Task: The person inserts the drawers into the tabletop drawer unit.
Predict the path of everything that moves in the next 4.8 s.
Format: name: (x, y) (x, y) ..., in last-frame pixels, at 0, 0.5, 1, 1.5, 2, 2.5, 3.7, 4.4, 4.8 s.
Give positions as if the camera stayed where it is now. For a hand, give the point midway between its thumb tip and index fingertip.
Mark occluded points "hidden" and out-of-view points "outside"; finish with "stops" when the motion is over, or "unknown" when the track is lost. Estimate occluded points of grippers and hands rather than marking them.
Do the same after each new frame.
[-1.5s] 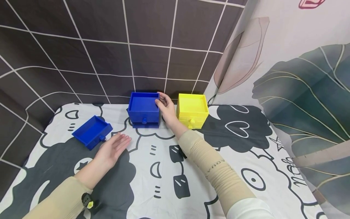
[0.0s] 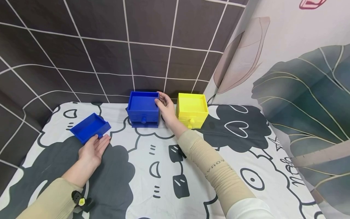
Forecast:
small blue plastic drawer: (90, 129) (88, 128) (89, 131) (98, 134) (115, 137) (128, 138) (144, 135) stops
left hand: (99, 135) (98, 131) (97, 135) (107, 141) (121, 147) (134, 149) (147, 147) (146, 144) (147, 143)

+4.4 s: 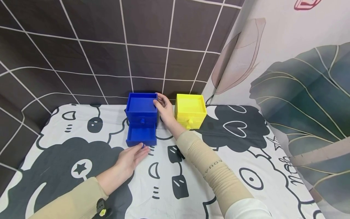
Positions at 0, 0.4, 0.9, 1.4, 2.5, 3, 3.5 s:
small blue plastic drawer: (142, 135) (142, 134) (142, 132) (143, 129) (143, 127) (143, 125) hidden
left hand: (145, 145) (146, 143) (147, 142) (147, 137) (147, 130) (146, 126) unknown

